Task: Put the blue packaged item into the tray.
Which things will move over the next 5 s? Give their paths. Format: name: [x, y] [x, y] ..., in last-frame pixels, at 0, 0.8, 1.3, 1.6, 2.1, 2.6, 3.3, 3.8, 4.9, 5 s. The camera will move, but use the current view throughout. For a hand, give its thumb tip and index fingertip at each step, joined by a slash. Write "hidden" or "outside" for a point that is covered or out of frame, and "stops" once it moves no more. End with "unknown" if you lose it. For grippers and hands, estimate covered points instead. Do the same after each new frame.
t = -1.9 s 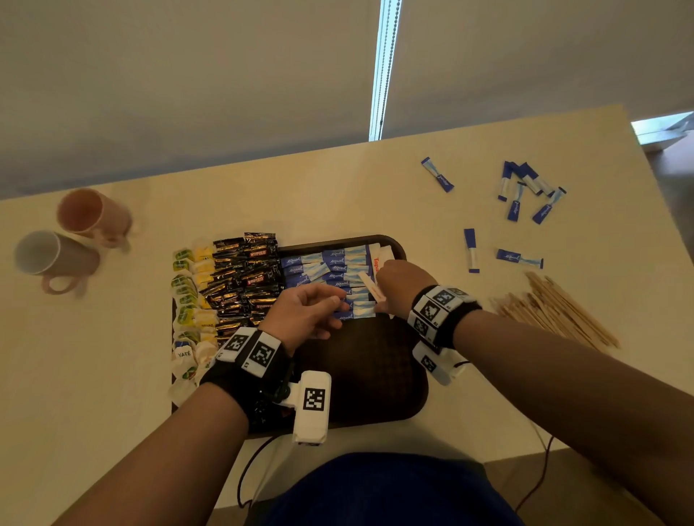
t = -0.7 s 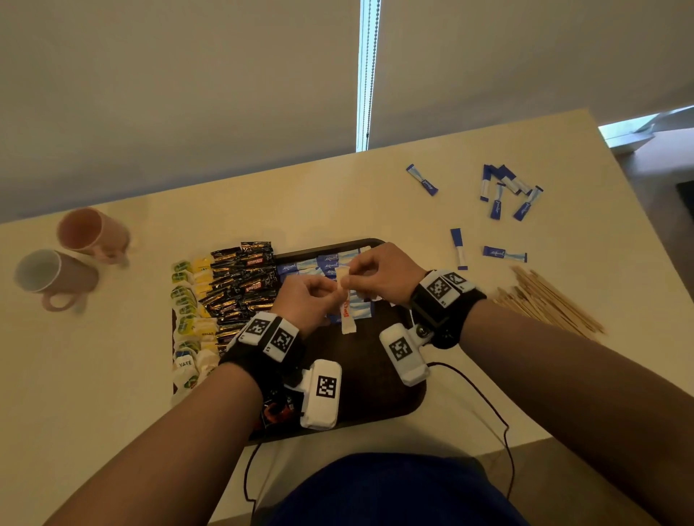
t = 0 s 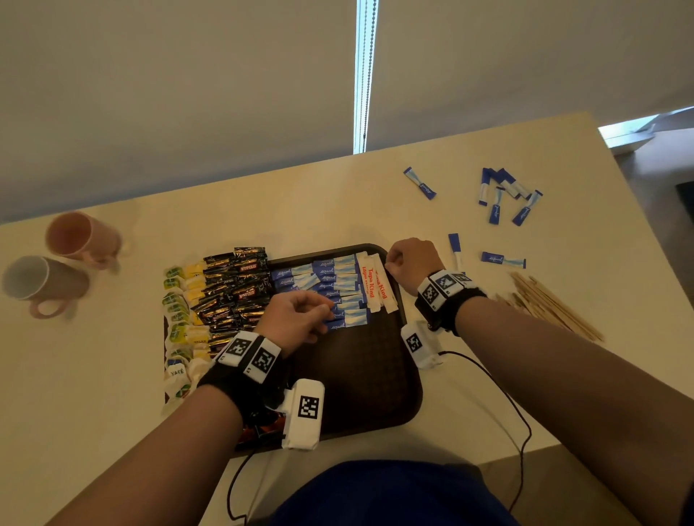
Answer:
blue and white stick sachet: [455, 253] [455, 253] [427, 254] [392, 269] [371, 268] [358, 267] hidden hidden hidden hidden
blue and white stick sachet: [503, 259] [456, 256] [423, 254] [387, 267] [369, 264] [355, 263] hidden hidden hidden hidden
bunch of blue stick sachets: [506, 195] [506, 195] [506, 195] [506, 195] [497, 190] [472, 208] [306, 303] [254, 309] [251, 302] [249, 301]
left hand: [326, 307]/[331, 303] [344, 302]/[350, 300] [370, 286]/[373, 283] [399, 288]/[400, 273] [371, 278]/[382, 276] [358, 277]/[368, 272] [322, 297]/[318, 314] [272, 305]/[267, 310] [265, 299]/[264, 302] [264, 300]/[261, 303]
right hand: [387, 259]/[389, 262] [464, 237]/[473, 242] [414, 253]/[419, 258] [381, 274]/[383, 273] [480, 202]/[532, 170] [480, 205]/[481, 204] [328, 305]/[331, 305] [315, 307]/[315, 306] [328, 305]/[324, 304] [327, 300]/[326, 302]

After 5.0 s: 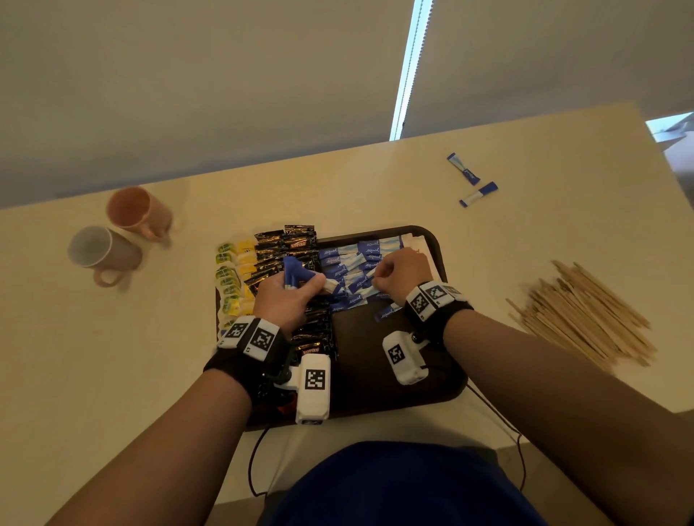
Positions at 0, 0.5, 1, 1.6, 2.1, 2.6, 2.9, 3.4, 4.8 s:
bunch of blue stick sachets: [304, 274] [308, 277] [307, 275] [320, 269] [316, 266] [321, 264] [320, 265] [326, 263] [332, 283]
left hand: [319, 273]/[314, 277] [323, 274]/[320, 277] [322, 277]/[320, 275] [333, 272]/[329, 273] [328, 263]/[325, 268] [336, 263]/[331, 268] [336, 266]/[331, 272] [338, 260]/[332, 270] [352, 283]/[353, 302]
right hand: [375, 277]/[374, 280] [394, 313]/[388, 304] [390, 303]/[392, 299] [350, 274]/[350, 269] [354, 267]/[358, 269] [359, 242]/[370, 263] [362, 259]/[358, 265] [346, 265]/[344, 268] [358, 286]/[349, 280]

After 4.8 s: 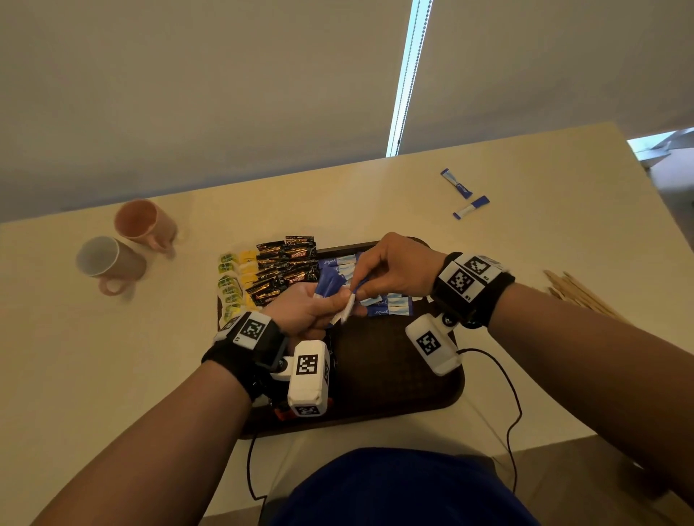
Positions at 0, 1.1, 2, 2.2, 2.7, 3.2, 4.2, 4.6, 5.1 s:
bunch of blue stick sachets: [332, 286] [322, 253] [313, 250] [295, 251] [289, 261] [301, 256] [294, 256] [317, 263] [321, 263]
left hand: [350, 289]/[351, 308] [338, 250]/[342, 261] [333, 246]/[317, 263] [333, 245]/[331, 249] [316, 257]/[320, 263] [298, 251]/[315, 247] [316, 257]/[311, 249] [339, 270]/[341, 271] [338, 264]/[340, 272]
right hand: [356, 292]/[347, 287] [333, 274]/[332, 272] [350, 253]/[347, 243] [367, 242]/[366, 234] [357, 270]/[362, 263] [340, 242]/[348, 261] [358, 270]/[341, 262] [339, 260]/[334, 261] [346, 262]/[346, 266]

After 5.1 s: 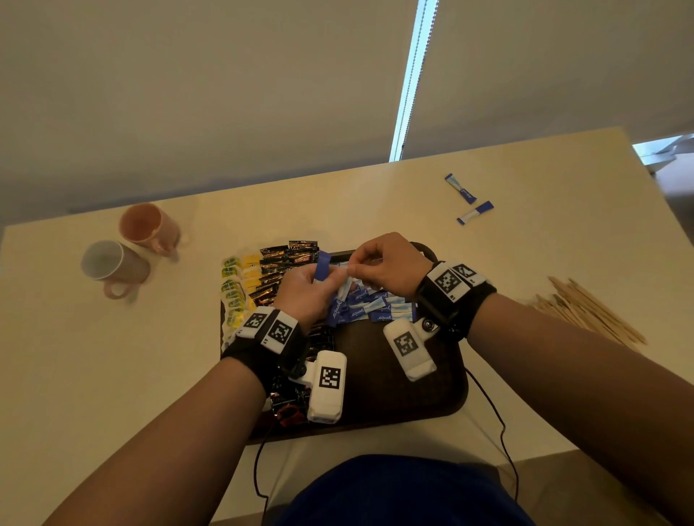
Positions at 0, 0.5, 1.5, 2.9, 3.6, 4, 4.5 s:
bunch of blue stick sachets: [324, 268] [335, 269] [337, 269] [348, 278] stops
left hand: [342, 269]/[343, 278] [344, 271]/[345, 265] [341, 286]/[346, 275] [305, 277]/[301, 269] [312, 281]/[314, 278] [310, 283]/[313, 279] [319, 282]/[321, 278]
right hand: [349, 268]/[350, 272] [388, 250]/[387, 250] [367, 261]/[367, 264] [353, 260]/[357, 258] [380, 284]/[382, 280] [373, 281]/[375, 276] [376, 283]/[375, 282]

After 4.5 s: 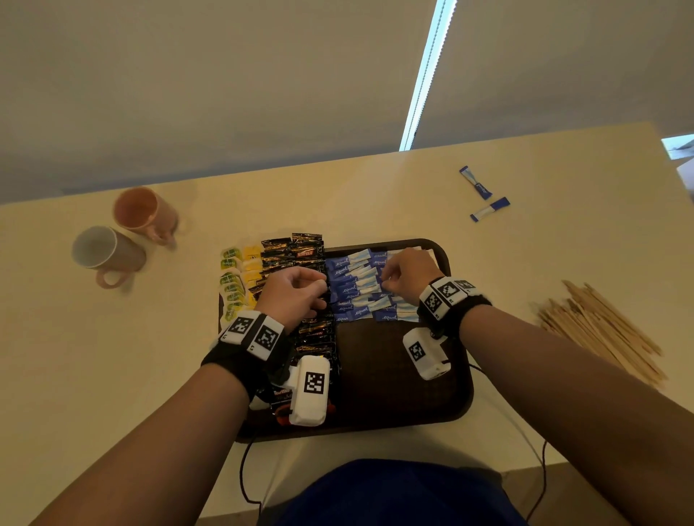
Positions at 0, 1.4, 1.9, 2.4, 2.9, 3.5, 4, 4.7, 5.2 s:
blue and white stick sachet: [490, 209] [490, 209] [490, 209] [490, 209] [485, 211] [401, 230] [399, 239] [382, 268] [367, 285]
blue and white stick sachet: [475, 182] [475, 182] [475, 182] [475, 182] [475, 182] [475, 182] [473, 181] [418, 220] [379, 272]
left hand: [323, 280]/[325, 276] [324, 280]/[326, 277] [327, 281]/[331, 276] [349, 279]/[353, 276] [386, 268]/[389, 265] [399, 222]/[406, 225] [399, 233]/[398, 236] [382, 260]/[386, 262] [377, 272]/[379, 274]
right hand: [382, 281]/[381, 280] [382, 298]/[379, 300] [392, 316]/[398, 307] [401, 301]/[409, 296] [486, 209]/[482, 207] [419, 240]/[409, 233] [476, 188]/[492, 180] [424, 231]/[430, 231] [376, 290]/[384, 278]

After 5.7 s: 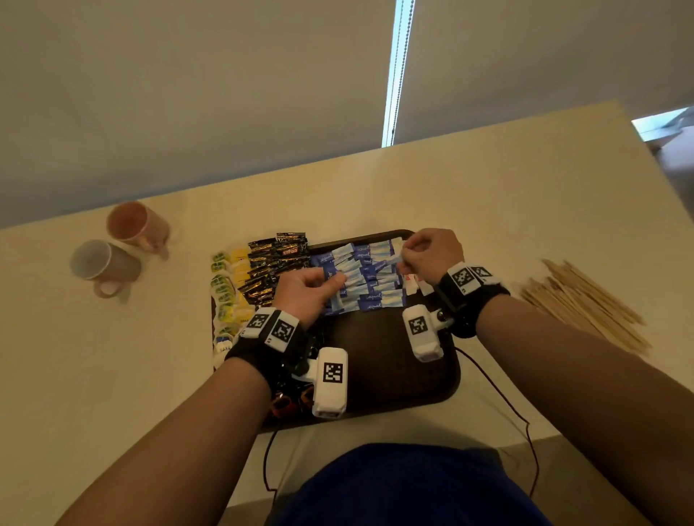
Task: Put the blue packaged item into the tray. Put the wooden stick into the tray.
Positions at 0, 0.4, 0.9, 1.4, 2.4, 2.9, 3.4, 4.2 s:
blue and white stick sachet: [388, 261] [375, 255] [374, 256] [374, 259] [374, 259] hidden hidden hidden
bundle of wooden stir sticks: [583, 307] [583, 307] [583, 307] [583, 307] [583, 307] [583, 307] [564, 315] [537, 306]
left hand: [344, 272]/[345, 276] [335, 281]/[336, 278] [336, 279]/[337, 276] [337, 274]/[342, 267] [332, 279]/[338, 274] [378, 299]/[385, 295] [468, 303]/[481, 303] [488, 295]/[497, 293]
right hand: [403, 253]/[402, 250] [385, 246]/[386, 244] [388, 242]/[386, 244] [378, 227]/[377, 234] [392, 255]/[394, 253] [463, 322]/[473, 310] [554, 353]/[616, 286] [538, 328]/[554, 302]

